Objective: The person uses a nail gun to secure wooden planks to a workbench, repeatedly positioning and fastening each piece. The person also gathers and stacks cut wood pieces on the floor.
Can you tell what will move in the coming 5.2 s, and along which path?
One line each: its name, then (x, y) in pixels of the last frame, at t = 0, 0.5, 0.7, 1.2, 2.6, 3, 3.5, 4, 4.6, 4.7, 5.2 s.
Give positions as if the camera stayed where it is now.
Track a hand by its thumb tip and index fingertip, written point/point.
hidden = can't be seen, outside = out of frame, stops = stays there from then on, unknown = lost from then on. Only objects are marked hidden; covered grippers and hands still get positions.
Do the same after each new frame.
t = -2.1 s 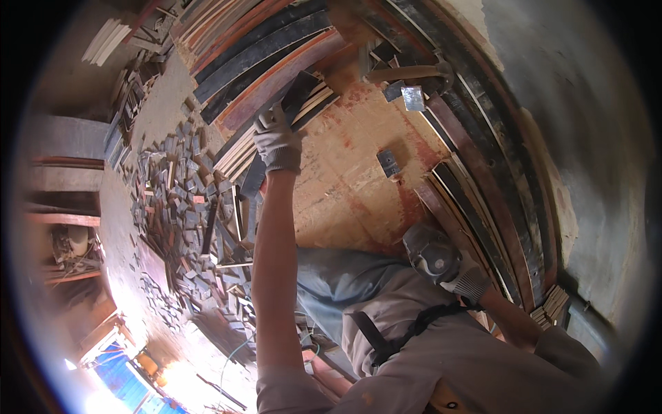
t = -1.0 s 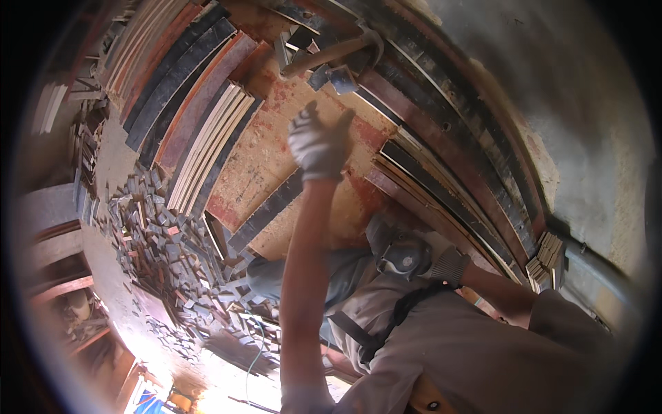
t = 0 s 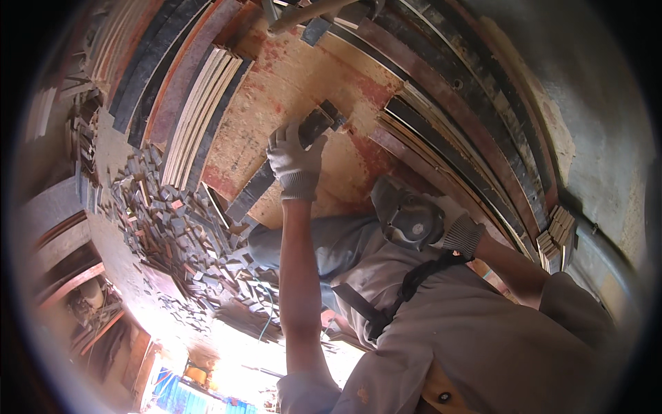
dark grey nail gun: (407, 214) (407, 217) (410, 208) (389, 122) (411, 198) (413, 202) (406, 217) (404, 221) stops
long black plywood strip: hidden hidden hidden hidden (190, 112) (187, 108) (272, 159) (280, 172) stops
small dark plywood block: (316, 30) (316, 30) (316, 30) (316, 30) (316, 30) (316, 30) (316, 30) (316, 30) (318, 78) (317, 109) (319, 128)
left hand: (322, 140)/(297, 121) (321, 138)/(299, 119) (323, 138)/(301, 120) (326, 133)/(309, 117) (202, 138)/(176, 133) (187, 101)/(187, 96) (263, 146)/(270, 138) (296, 124)/(282, 115) (324, 94)/(304, 77) (323, 123)/(303, 104) (328, 142)/(305, 122)
right hand: (412, 239)/(420, 205) (412, 238)/(419, 208) (416, 236)/(419, 204) (390, 167)/(394, 171) (418, 224)/(423, 203) (419, 230)/(425, 203) (414, 242)/(420, 209) (414, 246)/(419, 211) stops

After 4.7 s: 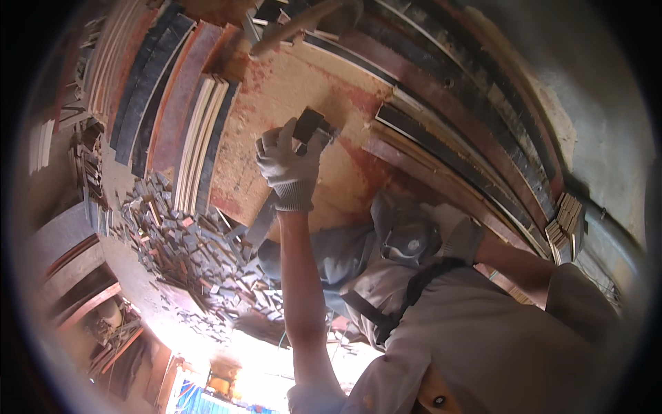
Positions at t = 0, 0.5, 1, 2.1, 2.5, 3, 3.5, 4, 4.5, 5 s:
dark grey nail gun: (405, 230) (404, 229) (406, 229) (391, 137) (395, 133) (416, 161) (390, 217) (384, 234) stops
long black plywood strip: (277, 197) (277, 197) (277, 197) (271, 204) (275, 201) (270, 203) (201, 291) hidden hidden hidden
long black plywood strip: hidden hidden hidden hidden hidden hidden (182, 152) (188, 142) (187, 146) (280, 185)
small dark plywood block: (308, 125) (313, 143) (313, 145) (311, 147) (313, 143) (296, 150) hidden hidden hidden hidden
left hand: (318, 136)/(295, 120) (325, 155)/(300, 137) (320, 161)/(298, 140) (326, 154)/(305, 138) (330, 152)/(306, 134) (310, 156)/(284, 139) (216, 186)/(191, 184) (204, 114)/(192, 110) (189, 120)/(189, 106) (284, 166)/(283, 154)
right hand: (415, 253)/(421, 216) (414, 254)/(422, 218) (414, 254)/(423, 217) (386, 180)/(392, 185) (384, 179)/(393, 183) (419, 198)/(424, 188) (416, 227)/(406, 209) outside outside outside

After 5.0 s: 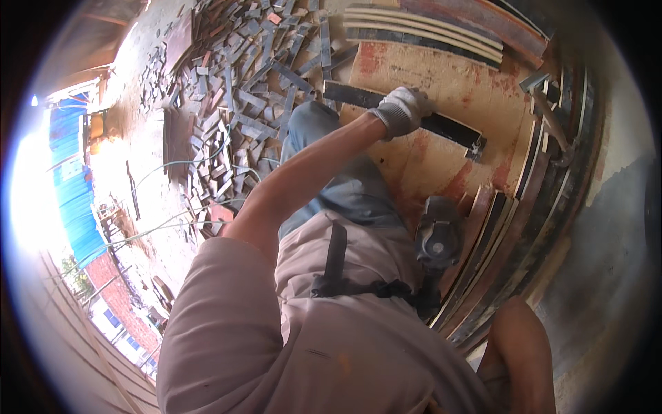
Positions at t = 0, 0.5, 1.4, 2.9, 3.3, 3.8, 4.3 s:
long black plywood strip: (403, 112) (405, 113) (416, 119) (406, 120) (404, 118) stops
small dark plywood block: hidden hidden hidden (537, 151) (457, 146) (448, 140) (448, 141)
left hand: (423, 113)/(432, 109) (464, 149)/(474, 125) (446, 110)/(449, 74) (422, 142)/(427, 109) (441, 162)/(457, 130) (438, 153)/(455, 124) (438, 152)/(451, 125)
right hand: (434, 399)/outside (450, 393)/outside (535, 145)/(550, 146) (538, 163)/(541, 161) (468, 161)/(467, 160) (405, 269)/(447, 251) (410, 253)/(435, 238)

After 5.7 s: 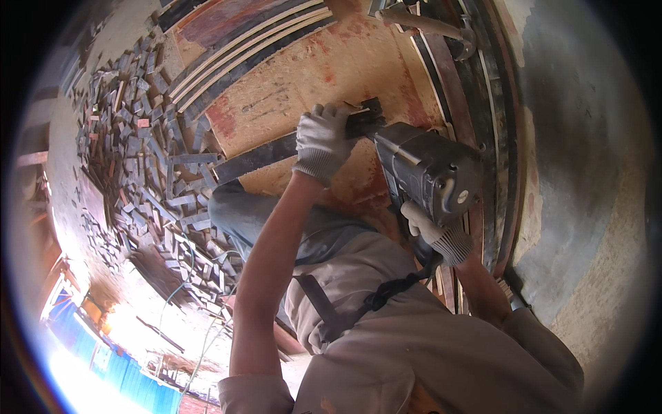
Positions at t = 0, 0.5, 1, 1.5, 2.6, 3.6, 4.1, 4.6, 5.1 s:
dark grey nail gun: (429, 171) (430, 193) (410, 216) (416, 220) (399, 231) (397, 234) (398, 234) (414, 188) (418, 160)
long black plywood strip: (288, 148) (270, 148) (127, 202) hidden hidden hidden hidden hidden hidden
long dark grey plywood strip: hidden hidden (243, 33) (232, 37) (291, 144) (291, 144) (291, 144) (291, 143) (286, 147)
small dark plywood block: (359, 124) (329, 110) hidden hidden hidden hidden hidden hidden hidden
left hand: (354, 135)/(350, 113) (326, 126)/(312, 100) (235, 60)/(217, 44) (248, 31)/(248, 26) (351, 80)/(346, 55) (350, 133)/(340, 95) (347, 136)/(341, 104) (351, 134)/(345, 107) (356, 133)/(350, 108)
right hand: (398, 214)/(398, 207) (408, 226)/(413, 225) (402, 242)/(411, 224) (407, 252)/(415, 236) (387, 261)/(400, 231) (388, 263)/(401, 235) (389, 259)/(401, 231) (391, 216)/(396, 203) (391, 215)/(390, 200)

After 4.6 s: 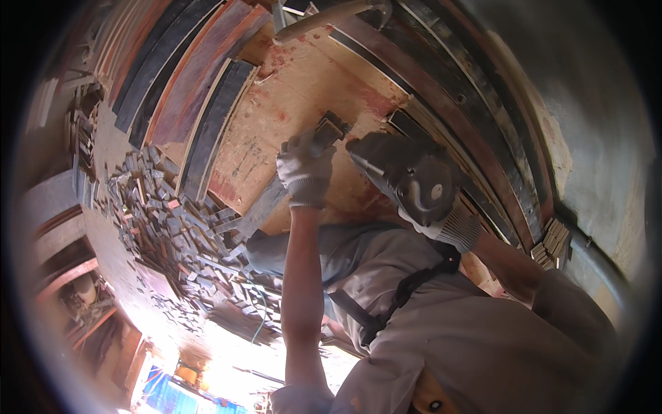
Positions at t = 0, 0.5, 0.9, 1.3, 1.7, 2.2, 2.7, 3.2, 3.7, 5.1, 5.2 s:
dark grey nail gun: (409, 174) (404, 145) (408, 145) (405, 141) (419, 166) (425, 185) (434, 184) (418, 195) (414, 199) (415, 208) (415, 208)
long dark grey plywood strip: (279, 186) (277, 191) (278, 191) (279, 191) (236, 211) hidden hidden hidden hidden hidden hidden
long black plywood strip with chipped end: hidden hidden hidden hidden (192, 135) (196, 127) (247, 162) (267, 177) (287, 176) stops
small dark plywood block: (325, 137) (330, 133) (332, 133) (332, 130) (267, 140) hidden hidden hidden hidden hidden hidden
left hand: (331, 151)/(312, 130) (335, 147)/(318, 128) (338, 145)/(319, 127) (340, 143)/(321, 126) (276, 157)/(251, 142) (211, 120)/(203, 113) (259, 133)/(259, 128) (257, 193)/(252, 193) (271, 192)/(274, 185) (329, 131)/(318, 126) (326, 129)/(318, 124)
right hand: (402, 208)/(403, 193) (401, 207)/(396, 192) (397, 195)/(400, 189) (391, 187)/(404, 200) (418, 213)/(419, 202) (427, 219)/(431, 198) (434, 213)/(436, 199) (427, 234)/(434, 203) (419, 234)/(428, 210) (419, 248)/(422, 224) (417, 247)/(419, 219)

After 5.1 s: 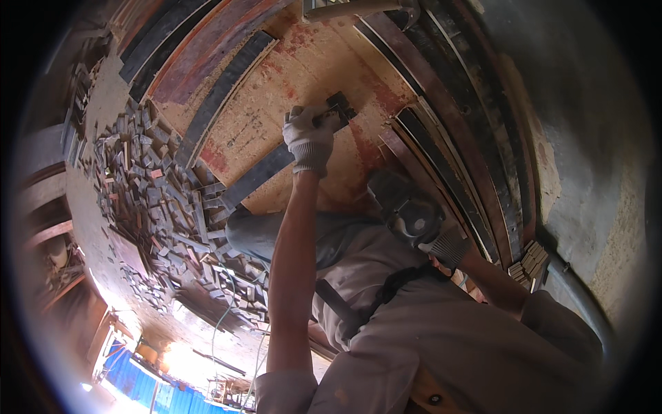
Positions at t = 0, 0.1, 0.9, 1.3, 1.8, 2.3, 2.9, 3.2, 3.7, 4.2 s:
dark grey nail gun: (405, 207) (406, 207) (406, 201) (425, 172) (432, 152) (438, 144) stops
small dark plywood block: (331, 119) (331, 118) (335, 105) (333, 118) (333, 116) (330, 120) (333, 121) (333, 117) stops
left hand: (333, 118)/(323, 112) (331, 115)/(323, 109) (338, 104)/(333, 90) (343, 131)/(332, 111) (342, 132)/(332, 111) (321, 131)/(314, 99) (324, 128)/(317, 100) (327, 128)/(318, 103) (353, 130)/(324, 100) (358, 133)/(310, 97)
right hand: (405, 247)/(410, 224) (404, 245)/(409, 218) (409, 236)/(417, 218) (421, 202)/(432, 182) (446, 179)/(460, 172) (331, 110)/(345, 100) (344, 133)/(360, 119) (342, 135)/(346, 121) (341, 1)/outside (339, 92)/(366, 98)

